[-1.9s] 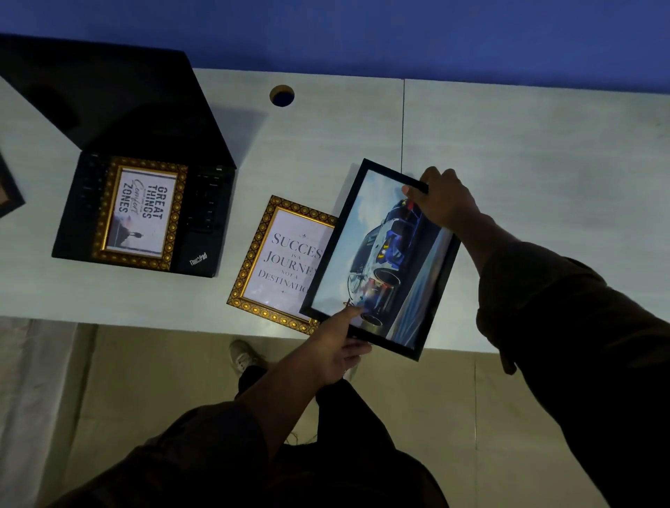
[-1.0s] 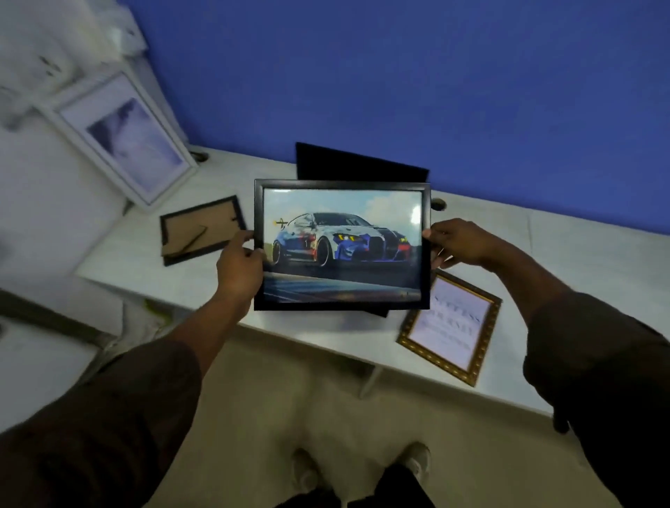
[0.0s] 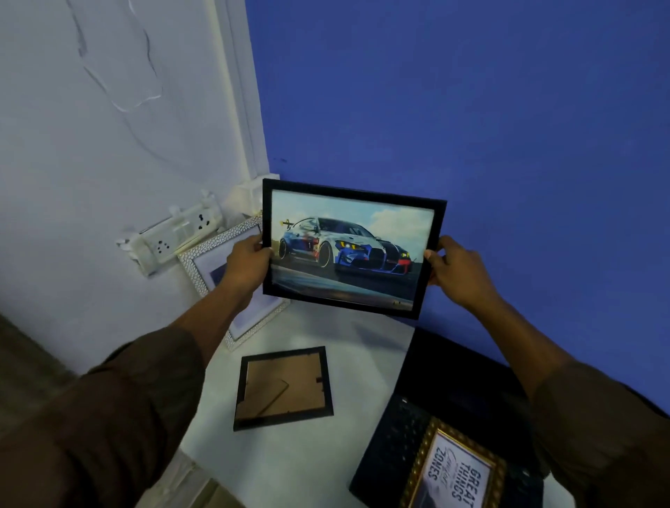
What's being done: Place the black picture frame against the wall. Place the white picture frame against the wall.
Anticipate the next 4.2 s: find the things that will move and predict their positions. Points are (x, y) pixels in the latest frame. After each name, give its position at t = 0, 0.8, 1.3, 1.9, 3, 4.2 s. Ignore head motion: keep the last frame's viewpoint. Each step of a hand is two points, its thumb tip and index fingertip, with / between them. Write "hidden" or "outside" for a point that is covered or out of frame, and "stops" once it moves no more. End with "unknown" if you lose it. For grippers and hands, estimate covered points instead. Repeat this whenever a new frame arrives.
black frame with race car picture: (351, 248) (372, 294) (371, 299) (365, 286) (360, 284) (360, 284)
white patterned "Small Steps" frame: (225, 274) (225, 274) (225, 274) (225, 274) (239, 275) (301, 302)
left hand: (268, 254)/(277, 239) (320, 273)/(323, 276) (323, 276)/(321, 274) (301, 298)/(287, 294) (220, 316)/(217, 318) (302, 261)/(296, 256)
right hand: (428, 250)/(433, 256) (416, 301)/(418, 309) (410, 300)/(411, 305) (387, 286)/(397, 287) (274, 257)/(275, 257) (347, 235)/(351, 221)

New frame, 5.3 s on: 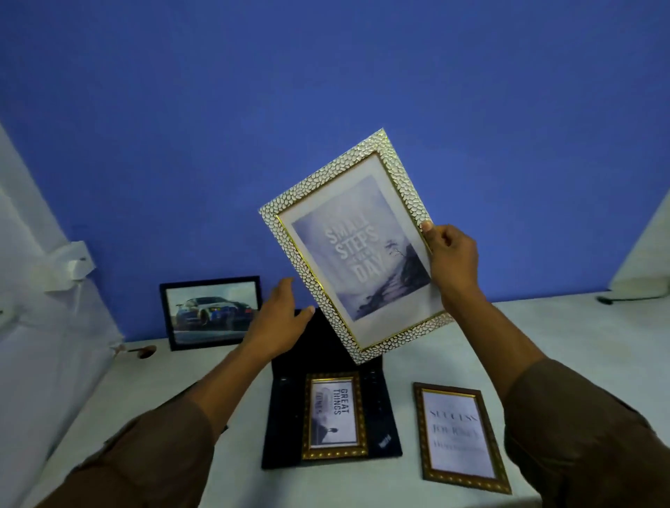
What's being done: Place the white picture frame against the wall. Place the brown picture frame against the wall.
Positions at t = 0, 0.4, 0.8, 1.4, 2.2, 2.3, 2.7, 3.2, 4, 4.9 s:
white patterned "Small Steps" frame: (358, 247) (429, 237) (432, 263) (418, 276) stops
gold-brown "Success is a Journey" frame: (459, 436) (459, 436) (459, 436) (459, 436) (459, 436) (450, 443) (447, 441) (380, 421) (120, 434) (73, 389)
left hand: (314, 306)/(297, 281) (401, 271)/(390, 263) (409, 284)/(396, 277) (401, 295)/(386, 282) (433, 385)/(403, 383) (434, 396)/(404, 397) (421, 413)/(431, 417) (349, 417)/(349, 410) (37, 486)/(54, 463) (54, 418)/(51, 406)
right hand: (429, 219)/(426, 245) (488, 227)/(482, 242) (472, 261)/(472, 271) (449, 280)/(450, 287) (487, 384)/(491, 392) (491, 402)/(496, 410) (486, 421)/(490, 434) (420, 410)/(428, 414) (161, 397)/(166, 398) (116, 361)/(119, 369)

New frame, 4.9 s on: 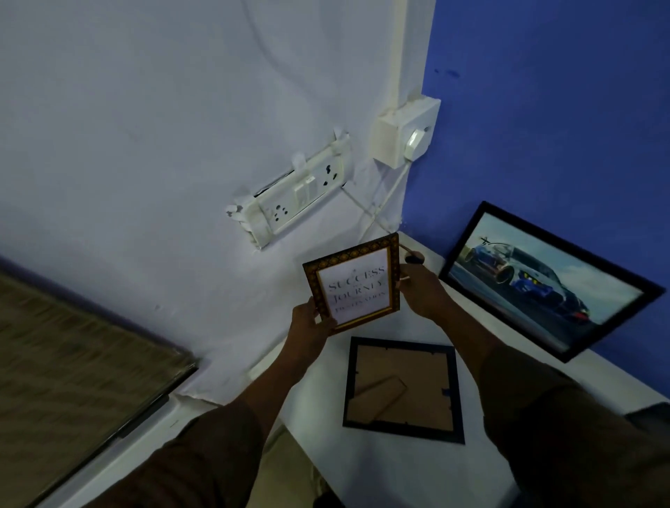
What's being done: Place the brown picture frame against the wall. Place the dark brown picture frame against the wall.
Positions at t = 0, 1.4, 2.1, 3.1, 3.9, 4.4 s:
dark brown "Stay Focused" frame: (403, 389) (403, 386) (415, 369) outside outside outside
left hand: (336, 321)/(338, 301) (359, 378)/(341, 370) (410, 444)/(387, 379) outside outside outside
right hand: (402, 285)/(399, 293) (451, 374)/(464, 357) (450, 367)/(451, 382) outside unknown

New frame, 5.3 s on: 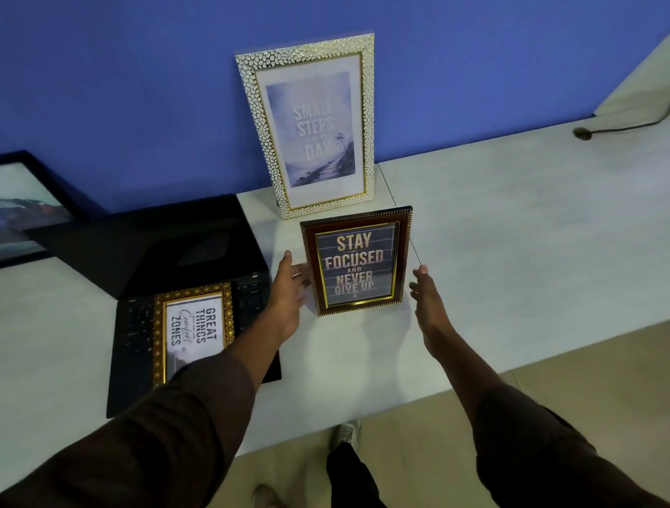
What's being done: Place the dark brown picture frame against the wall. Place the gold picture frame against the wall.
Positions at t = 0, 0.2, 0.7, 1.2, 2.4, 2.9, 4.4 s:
gold "Great Things" frame: (194, 335) (194, 335) (194, 335) (196, 341) outside outside outside
left hand: (291, 252)/(315, 265) (256, 280)/(284, 290) (78, 391)/(116, 393) (123, 363)/(146, 365) outside outside outside
right hand: (423, 267)/(415, 270) (413, 293)/(400, 299) (238, 348)/(243, 349) (221, 342)/(218, 349) outside outside outside

